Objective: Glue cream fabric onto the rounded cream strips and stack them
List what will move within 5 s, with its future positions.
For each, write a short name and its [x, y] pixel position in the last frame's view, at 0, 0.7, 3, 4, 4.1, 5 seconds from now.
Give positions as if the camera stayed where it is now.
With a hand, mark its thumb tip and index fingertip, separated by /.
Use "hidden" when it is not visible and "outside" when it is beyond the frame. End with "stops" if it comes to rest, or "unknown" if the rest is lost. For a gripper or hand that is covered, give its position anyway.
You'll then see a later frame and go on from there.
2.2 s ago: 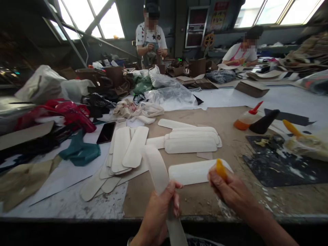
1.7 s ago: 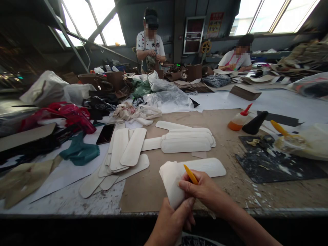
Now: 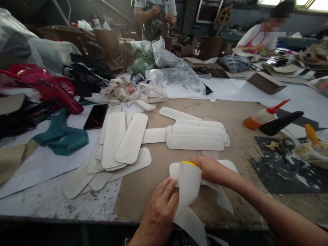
yellow-handled glue brush: [192, 164] [189, 165] [242, 168] [307, 193] [303, 192] [298, 196]
bundle of cream fabric strips: [188, 202] [191, 218] hidden [156, 198] [155, 196] [146, 172]
single thin cream fabric strip: [208, 184] [205, 181] [197, 173] [225, 186] [222, 186] [208, 184]
rounded cream strip: [203, 172] [203, 172] [203, 172] [224, 185] [221, 184] [206, 184]
right hand: [189, 170]/[192, 173] [187, 169]/[188, 170] [240, 169]/[238, 170] [277, 181]/[270, 183] [276, 182]/[269, 185] [271, 187]/[272, 193]

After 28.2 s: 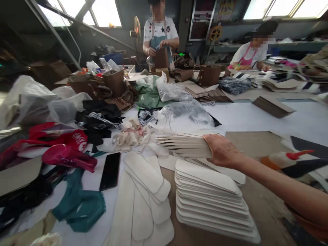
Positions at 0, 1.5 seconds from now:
stack of rounded cream strips: [187, 146] [233, 132]
right hand: [209, 157]/[202, 142] [236, 132]/[240, 127]

